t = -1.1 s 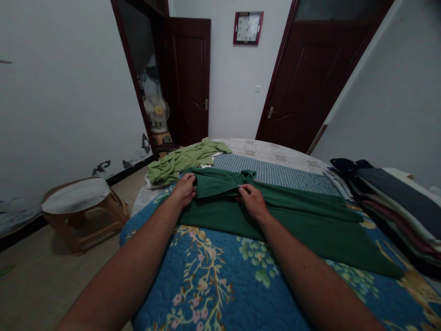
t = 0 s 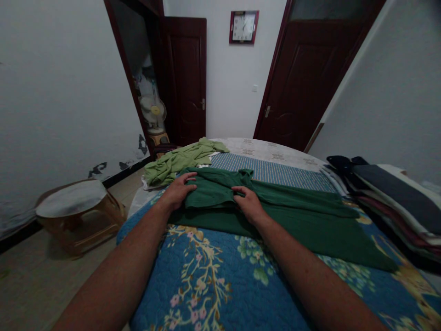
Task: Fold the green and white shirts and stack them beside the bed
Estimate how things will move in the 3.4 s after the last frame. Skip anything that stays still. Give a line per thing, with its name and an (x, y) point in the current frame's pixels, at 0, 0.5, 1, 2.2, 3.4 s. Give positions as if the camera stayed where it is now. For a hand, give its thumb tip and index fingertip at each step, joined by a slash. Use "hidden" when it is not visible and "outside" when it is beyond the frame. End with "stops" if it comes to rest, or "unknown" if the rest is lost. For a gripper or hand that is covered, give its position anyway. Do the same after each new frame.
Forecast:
dark green shirt: (269, 211) (269, 210) (270, 209) (256, 209) (269, 208)
left hand: (198, 188)/(198, 175) (198, 197)/(200, 181) (194, 203)/(202, 187) (212, 194)/(214, 194) (213, 181)/(208, 180)
right hand: (235, 198)/(230, 189) (230, 202)/(233, 193) (237, 202)/(234, 195) (243, 182)/(252, 171) (241, 210)/(236, 209)

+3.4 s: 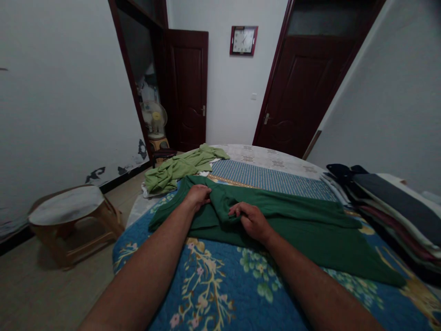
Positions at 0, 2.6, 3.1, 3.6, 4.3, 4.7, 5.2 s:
dark green shirt: (272, 218) (255, 217) (251, 220) (257, 220) (259, 220) (259, 221) (259, 217)
left hand: (215, 189)/(209, 188) (205, 185)/(202, 184) (203, 186)/(197, 185) (201, 185)/(199, 181) unknown
right hand: (243, 220)/(238, 219) (212, 190)/(211, 190) (201, 219)/(201, 217) (237, 188)/(235, 186) (240, 187)/(241, 188) (241, 183)/(242, 185) (213, 191)/(207, 186)

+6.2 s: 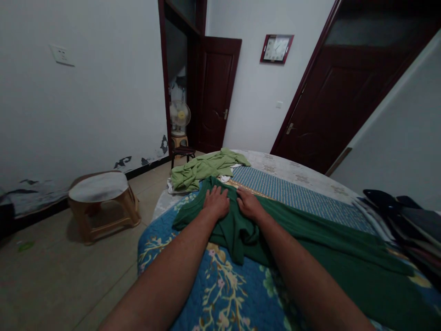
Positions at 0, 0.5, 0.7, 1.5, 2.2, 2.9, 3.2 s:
dark green shirt: (279, 235) (273, 233) (266, 230) (268, 226) (272, 229) (267, 227) (267, 226)
left hand: (230, 200)/(232, 193) (230, 197)/(225, 188) (230, 196)/(224, 187) (268, 227)/(266, 218) (265, 210)/(261, 211) (266, 212)/(263, 213) (265, 218)/(262, 216)
right hand: (239, 199)/(236, 190) (287, 217)/(286, 207) (337, 228)/(338, 221) (402, 251)/(395, 251) (341, 240)/(335, 244) (326, 226)/(323, 221) (362, 241)/(359, 233)

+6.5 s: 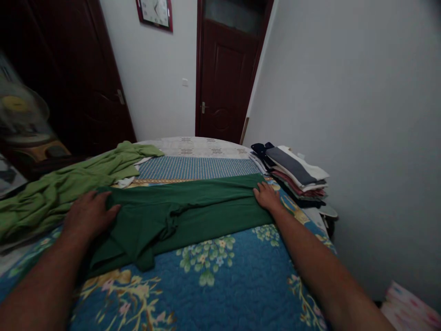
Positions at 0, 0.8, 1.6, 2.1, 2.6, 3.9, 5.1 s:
dark green shirt: (181, 216) (189, 215) (191, 215) (188, 216) (192, 214) stops
left hand: (120, 202)/(109, 193) (165, 222)/(173, 217) (140, 216)/(152, 208) (133, 236)/(152, 204) (142, 223)/(146, 221) (127, 199)/(122, 212) (127, 210)/(134, 194)
right hand: (255, 190)/(258, 185) (262, 192)/(259, 189) (163, 242)/(151, 239) (176, 198)/(176, 201) (178, 205)/(176, 200) (179, 197)/(183, 207) (178, 204)/(178, 193)

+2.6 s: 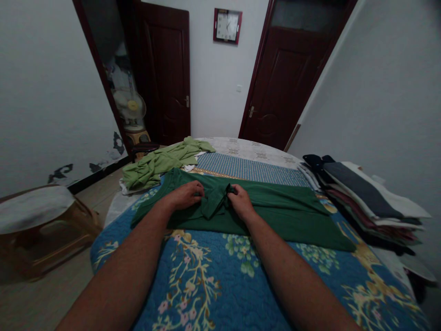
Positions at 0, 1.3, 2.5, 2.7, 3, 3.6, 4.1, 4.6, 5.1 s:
dark green shirt: (238, 205) (237, 205) (237, 204) (237, 206) (234, 205) (233, 206) (232, 207) (226, 201) (229, 203)
left hand: (201, 199)/(203, 199) (193, 178)/(188, 187) (193, 187)/(197, 176) (194, 184)/(195, 174) (188, 176)/(189, 169) (182, 177)/(183, 170) (211, 189)/(212, 179) (216, 195)/(207, 181) (216, 194)/(207, 181)
right hand: (228, 194)/(226, 189) (229, 187)/(230, 197) (226, 193)/(226, 184) (226, 194)/(225, 184) (226, 190)/(222, 183) (227, 192)/(224, 188) (218, 201)/(219, 189) (218, 200)/(226, 187) (267, 202)/(272, 194)

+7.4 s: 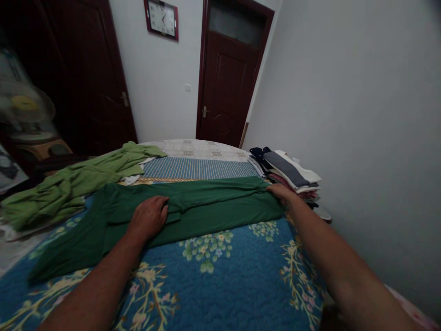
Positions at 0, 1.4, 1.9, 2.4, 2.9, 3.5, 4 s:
dark green shirt: (183, 210) (164, 214) (158, 214) (160, 214) (161, 215) (158, 217) (173, 214)
left hand: (167, 206)/(169, 199) (167, 207)/(170, 200) (199, 220)/(208, 203) (207, 230)/(214, 221) (204, 231)/(212, 226) (199, 229)/(201, 234) (165, 210)/(167, 210)
right hand: (261, 189)/(262, 187) (204, 199)/(206, 196) (221, 184)/(217, 181) (219, 187)/(226, 182) (222, 182)/(228, 180) (234, 208)/(238, 198) (234, 194)/(236, 199)

